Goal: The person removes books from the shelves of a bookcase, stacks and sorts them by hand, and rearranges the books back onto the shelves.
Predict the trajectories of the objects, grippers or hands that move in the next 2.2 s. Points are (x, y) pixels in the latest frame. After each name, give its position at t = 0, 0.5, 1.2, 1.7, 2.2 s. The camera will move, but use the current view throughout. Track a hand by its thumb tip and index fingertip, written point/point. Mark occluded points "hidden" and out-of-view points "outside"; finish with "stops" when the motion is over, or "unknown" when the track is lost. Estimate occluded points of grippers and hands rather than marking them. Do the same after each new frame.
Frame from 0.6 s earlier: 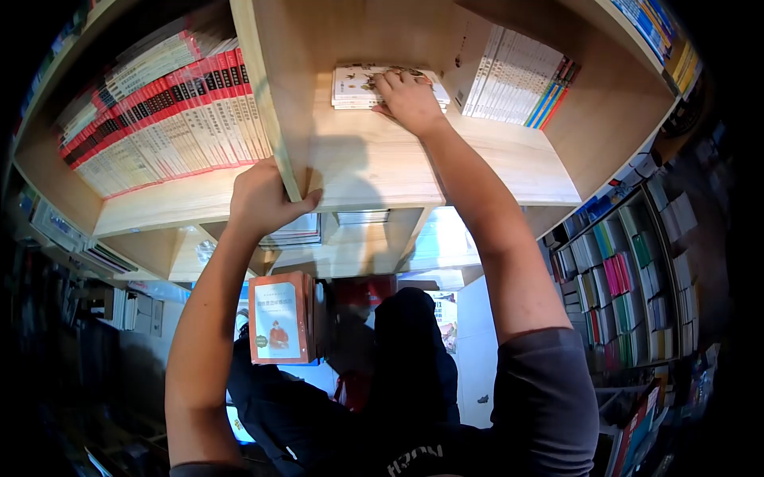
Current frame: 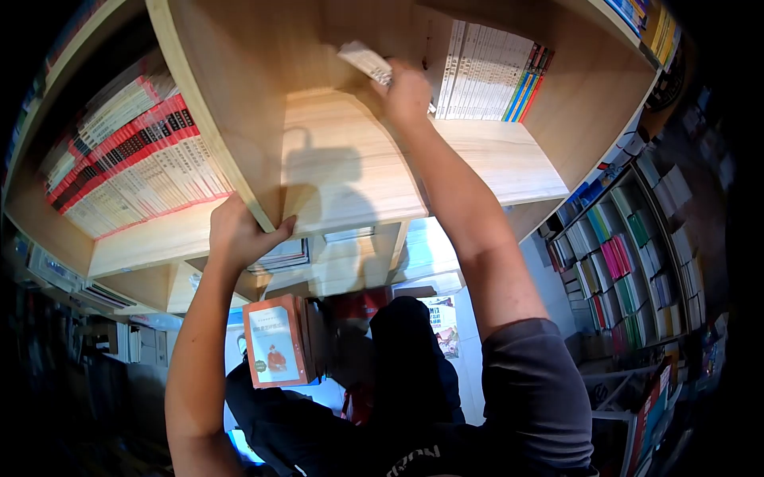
small stack of white illustrated books: (372, 66) (418, 59) (419, 61) (419, 62) (398, 55)
bunch of white-spined books: (464, 69) (464, 69) (464, 69) (471, 70) (449, 64)
right hand: (370, 85)/(385, 69) (420, 61)/(467, 53) (422, 61)/(472, 55) (417, 62)/(485, 58) (401, 64)/(466, 51)

